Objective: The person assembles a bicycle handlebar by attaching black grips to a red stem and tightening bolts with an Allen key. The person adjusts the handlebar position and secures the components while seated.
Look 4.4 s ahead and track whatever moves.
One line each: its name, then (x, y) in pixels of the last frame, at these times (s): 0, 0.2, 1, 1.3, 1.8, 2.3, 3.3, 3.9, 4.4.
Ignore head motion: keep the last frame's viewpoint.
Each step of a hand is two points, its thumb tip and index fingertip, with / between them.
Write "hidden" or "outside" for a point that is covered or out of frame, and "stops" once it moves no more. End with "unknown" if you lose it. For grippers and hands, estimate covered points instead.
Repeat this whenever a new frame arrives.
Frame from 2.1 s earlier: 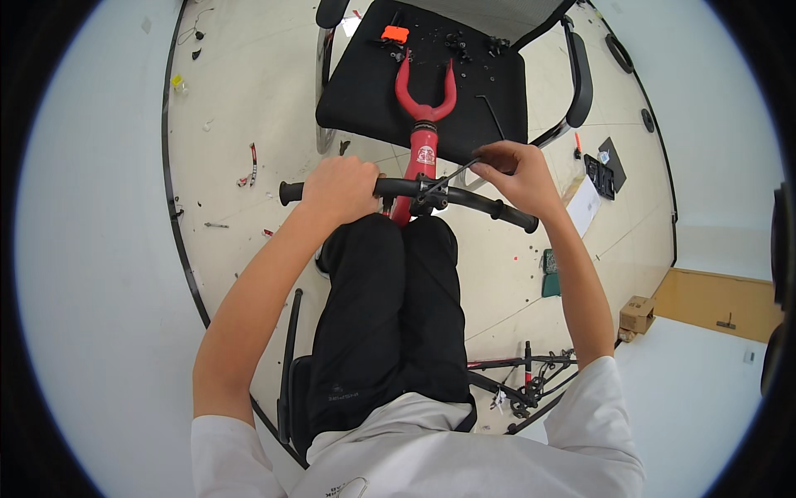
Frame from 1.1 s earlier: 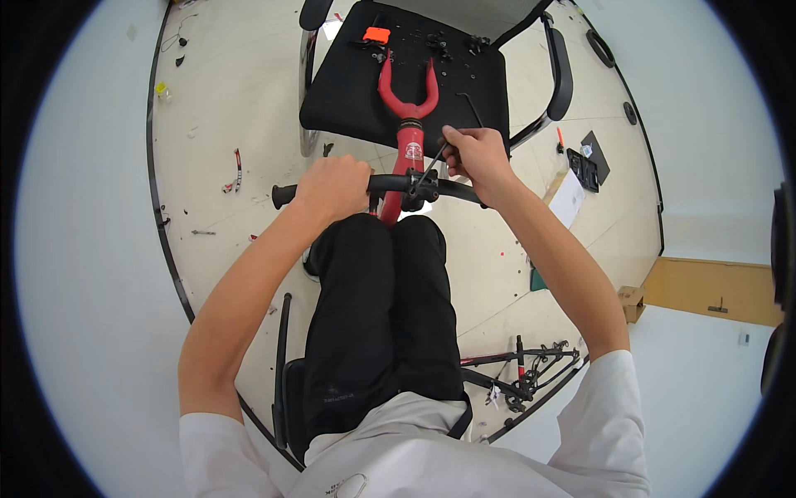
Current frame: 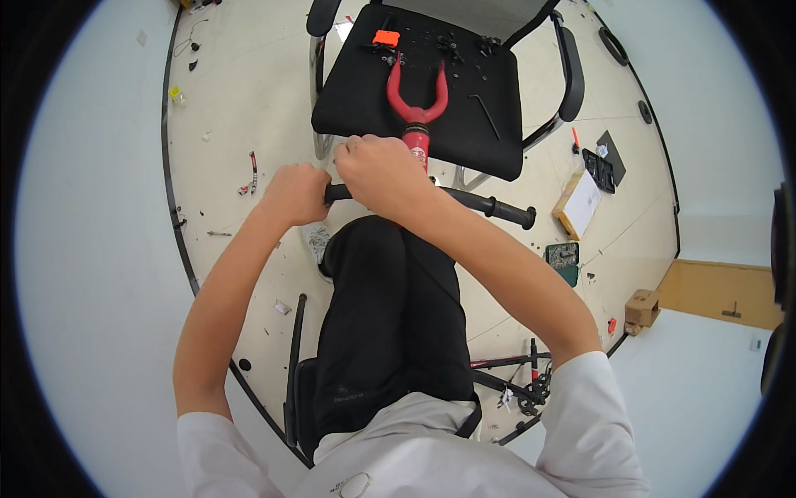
long dark Allen key: hidden hidden (462, 216) (447, 212) (412, 164) (368, 225) hidden (434, 132) (427, 137)
right hand: (353, 173)/(355, 166) (336, 203)/(338, 197) (506, 220)/(496, 205) (471, 231)/(468, 220) (415, 152)/(414, 153) (408, 212)/(396, 205) (414, 190)/(416, 180) (435, 156)/(447, 168) (428, 158)/(443, 168)

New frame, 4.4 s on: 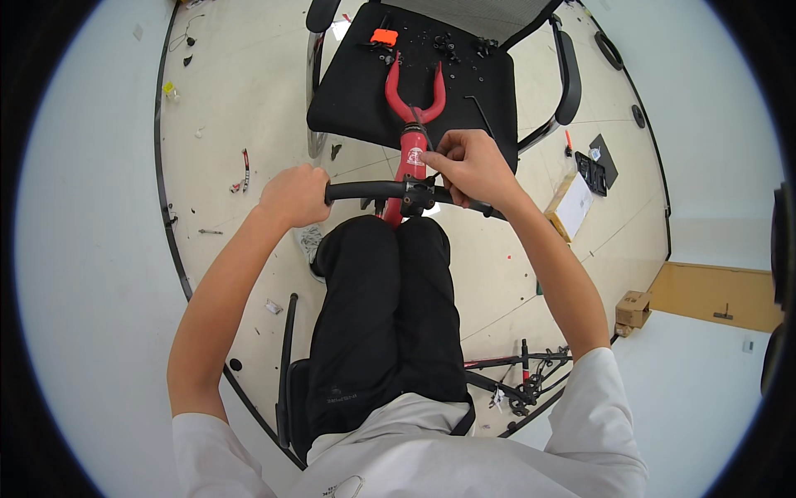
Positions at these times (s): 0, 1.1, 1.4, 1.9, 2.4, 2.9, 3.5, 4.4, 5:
long dark Allen key: (425, 136) (395, 156) (394, 175) (424, 175) (394, 205) (397, 200) (429, 214) (406, 148) (388, 140)
right hand: (426, 157)/(440, 167) (417, 168)/(438, 169) (426, 176)/(438, 173) (441, 180)/(435, 173) (447, 184)/(445, 184) (448, 183)/(439, 174) (419, 256)/(424, 249) (397, 125)/(392, 114) (373, 118)/(365, 115)

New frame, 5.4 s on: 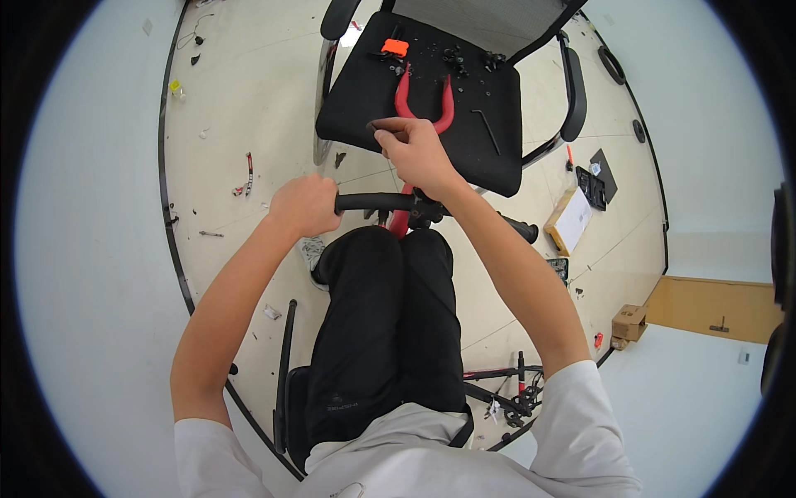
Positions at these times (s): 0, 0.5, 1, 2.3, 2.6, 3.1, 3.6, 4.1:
long dark Allen key: (387, 149) (359, 159) (365, 150) (358, 153) (379, 138) (370, 141) (361, 144) (352, 147)
right hand: (379, 133)/(374, 126) (360, 158)/(347, 147) (362, 148)/(351, 138) (356, 159)/(375, 167) (376, 135)/(396, 157) (391, 112)/(413, 139) (376, 116)/(402, 146) (348, 150)/(372, 166)

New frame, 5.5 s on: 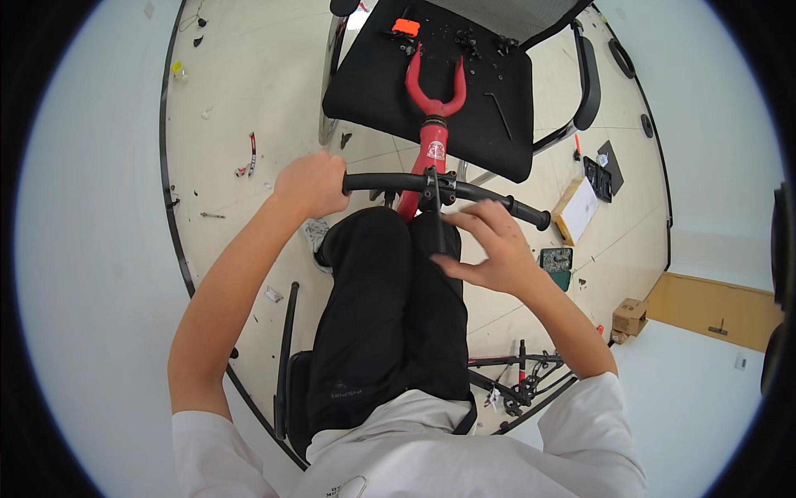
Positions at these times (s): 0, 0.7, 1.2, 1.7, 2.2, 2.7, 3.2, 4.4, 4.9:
long dark Allen key: (439, 217) (429, 141) (394, 214) (448, 183) (446, 181) (463, 185) (483, 120) (466, 133) (460, 122)
left hand: (338, 191)/(328, 187) (339, 190)/(326, 187) (337, 190)/(326, 186) (340, 191)/(333, 175) (415, 167)/(422, 156) (457, 178)/(464, 166) (488, 134)/(483, 111) (469, 143)/(474, 130) (468, 138)/(467, 120)
right hand: (444, 251)/(448, 218) (436, 113)/(428, 102) (420, 217)/(413, 210) (482, 215)/(462, 203) (463, 210)/(463, 196) (461, 214)/(462, 203) (471, 149)/(467, 141) (455, 164)/(448, 156) (450, 157)/(441, 148)

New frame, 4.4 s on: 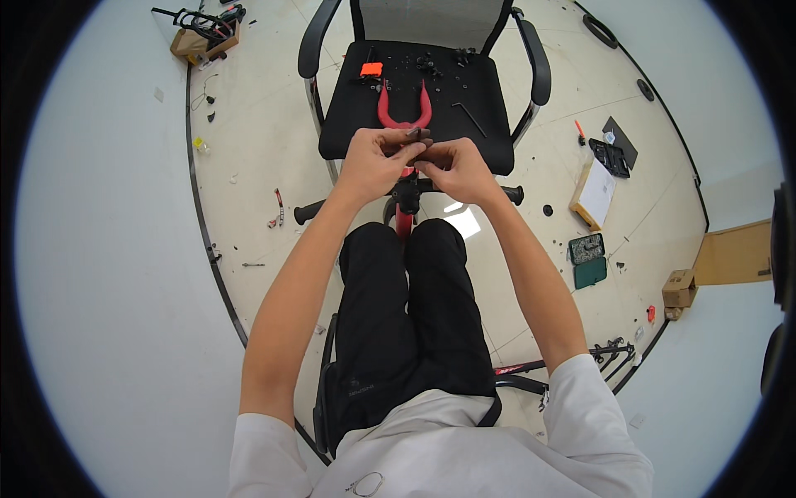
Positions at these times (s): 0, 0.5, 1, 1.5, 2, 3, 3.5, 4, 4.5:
long dark Allen key: (419, 139) (410, 132) (409, 135) (415, 140) (405, 137) (408, 131) (404, 138) (352, 122) (370, 149)
left hand: (420, 146)/(424, 134) (417, 142)/(414, 128) (418, 139)/(413, 135) (418, 146)/(415, 135) (417, 143)/(404, 138) (413, 139)/(411, 128) (413, 135)/(402, 132) (359, 113)/(345, 117) (390, 161)/(379, 156)
right hand: (420, 168)/(415, 163) (412, 162)/(405, 158) (412, 166)/(410, 159) (410, 172)/(409, 164) (417, 176)/(415, 168) (417, 168)/(412, 163) (416, 173)/(414, 167) (453, 130)/(457, 125) (424, 160)/(423, 149)

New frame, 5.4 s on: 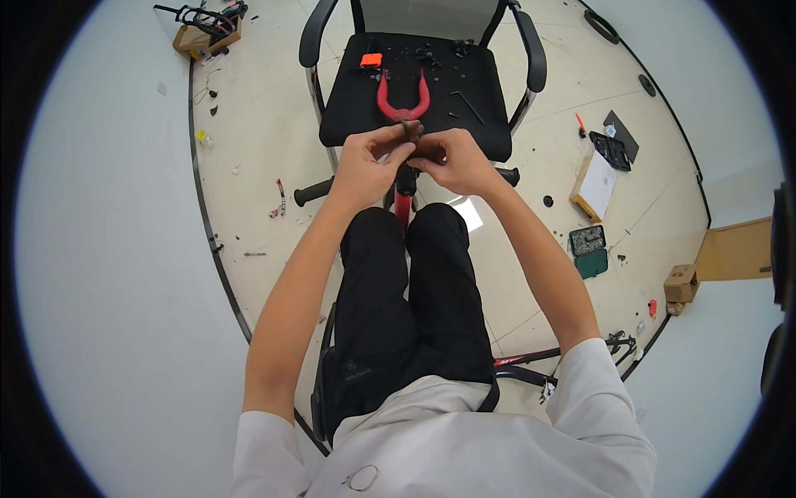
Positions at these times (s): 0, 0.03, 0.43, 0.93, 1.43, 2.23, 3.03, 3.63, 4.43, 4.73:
long dark Allen key: (408, 133) (408, 134) (404, 133) (406, 132) (407, 131) (420, 130) (402, 137) (412, 131) (356, 148) (362, 156)
left hand: (414, 141)/(417, 134) (414, 141)/(418, 133) (414, 142)/(407, 129) (412, 137)/(408, 122) (415, 138)/(423, 122) (420, 142)/(424, 130) (411, 144)/(409, 133) (416, 142)/(416, 127) (364, 150)/(357, 143) (368, 157)/(362, 149)
right hand: (416, 164)/(411, 153) (416, 164)/(412, 153) (411, 163)/(409, 154) (410, 166)/(411, 158) (411, 162)/(403, 155) (413, 166)/(408, 159) (414, 166)/(409, 158) (415, 169)/(411, 161) (465, 130)/(466, 124) (461, 121)/(464, 114)

